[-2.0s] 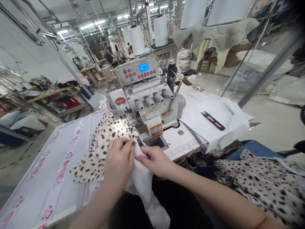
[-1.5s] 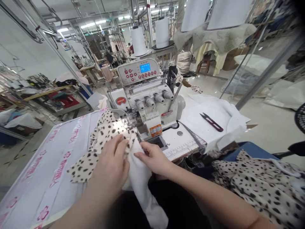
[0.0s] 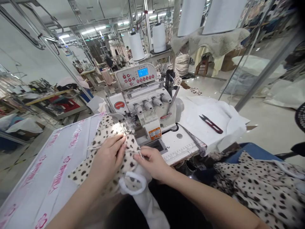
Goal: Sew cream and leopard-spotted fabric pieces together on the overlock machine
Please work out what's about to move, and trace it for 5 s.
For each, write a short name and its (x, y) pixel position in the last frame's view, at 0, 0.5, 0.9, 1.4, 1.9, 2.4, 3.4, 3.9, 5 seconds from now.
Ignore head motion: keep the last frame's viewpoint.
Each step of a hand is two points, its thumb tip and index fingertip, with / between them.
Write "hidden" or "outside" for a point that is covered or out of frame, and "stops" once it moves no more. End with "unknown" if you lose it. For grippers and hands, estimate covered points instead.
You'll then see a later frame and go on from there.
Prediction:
leopard-spotted and cream fabric piece: (123, 162) (129, 159) (128, 156) (125, 150) (124, 153) (128, 156) (124, 150) (119, 151) (122, 147)
left hand: (125, 146)/(127, 138) (129, 148)/(132, 145) (133, 147)/(135, 146) (133, 167)/(130, 158) (126, 166)/(123, 166) (128, 154)/(127, 144) (131, 143)/(131, 146) (127, 168)/(118, 166) (122, 160)/(125, 147)
right hand: (135, 157)/(146, 163) (135, 161)/(136, 162) (132, 159)/(134, 162) (141, 158)/(135, 159) (139, 165)/(138, 159) (130, 173)/(132, 171) (133, 158)/(136, 161) (137, 159)/(135, 161) (130, 169)/(130, 168)

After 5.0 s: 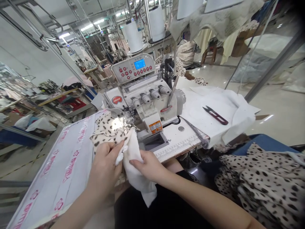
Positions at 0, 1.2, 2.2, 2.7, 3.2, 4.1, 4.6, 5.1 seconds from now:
leopard-spotted and cream fabric piece: (122, 141) (121, 144) (121, 144) (123, 150) (125, 150) (121, 143) (121, 150) (118, 146)
left hand: (122, 153)/(124, 141) (117, 145)/(120, 137) (121, 146)/(126, 137) (123, 147)/(131, 139) (123, 142)/(126, 135) (131, 144)/(132, 138) (124, 139)/(129, 133) (126, 143)/(131, 135)
right hand: (131, 161)/(131, 160) (119, 159)/(118, 155) (133, 146)/(132, 143) (133, 154)/(136, 159) (133, 149)/(134, 154) (134, 152)/(141, 159) (133, 147)/(141, 153) (135, 151)/(142, 158)

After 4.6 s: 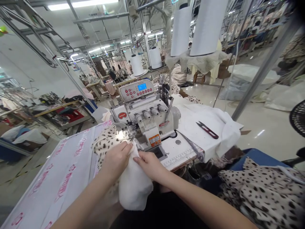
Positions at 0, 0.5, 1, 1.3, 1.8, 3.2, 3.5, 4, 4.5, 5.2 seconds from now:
leopard-spotted and cream fabric piece: (124, 162) (121, 158) (124, 158) (124, 166) (122, 163) (122, 171) (119, 169) (115, 168) (115, 175) (114, 187)
left hand: (127, 151)/(131, 146) (128, 156)/(133, 148) (121, 157)/(128, 150) (121, 148)/(122, 145) (114, 153)/(119, 146) (126, 156)/(126, 147) (122, 145)/(126, 140) (117, 213)/(118, 203) outside outside
right hand: (135, 159)/(142, 166) (136, 164)/(143, 171) (136, 161)/(142, 166) (137, 164)/(141, 170) (134, 168)/(139, 175) (140, 174)/(151, 180) (135, 160)/(144, 165) (136, 206)/(140, 203) outside/(141, 217) outside

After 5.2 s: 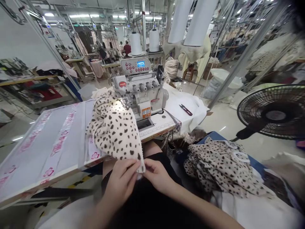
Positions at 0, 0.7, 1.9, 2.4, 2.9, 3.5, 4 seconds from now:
leopard-spotted and cream fabric piece: (116, 130) (113, 127) (115, 125) (122, 129) (125, 130) (122, 127) (121, 128)
left hand: (134, 171)/(140, 162) (134, 174)/(142, 171) (140, 180)/(146, 177) unknown
right hand: (138, 171)/(136, 171) (141, 172)/(144, 181) (143, 174)/(144, 180) (145, 173)/(146, 175) (148, 170)/(148, 172) (147, 169)/(148, 174) (148, 166)/(149, 173)

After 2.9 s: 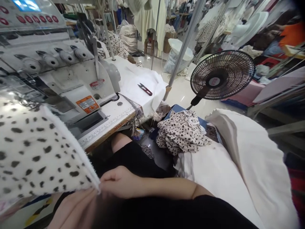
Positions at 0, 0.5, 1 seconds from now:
leopard-spotted and cream fabric piece: (38, 153) (23, 151) (25, 153)
left hand: (92, 206)/(98, 195) (91, 199)/(95, 194) (95, 200)/(96, 195)

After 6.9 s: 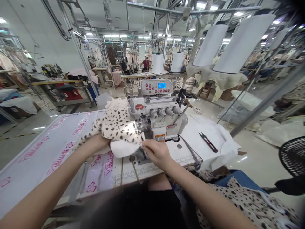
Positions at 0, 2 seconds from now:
leopard-spotted and cream fabric piece: (116, 129) (90, 215)
left hand: (115, 139)/(110, 143) outside
right hand: (145, 147)/(142, 147) (105, 184)/(112, 160)

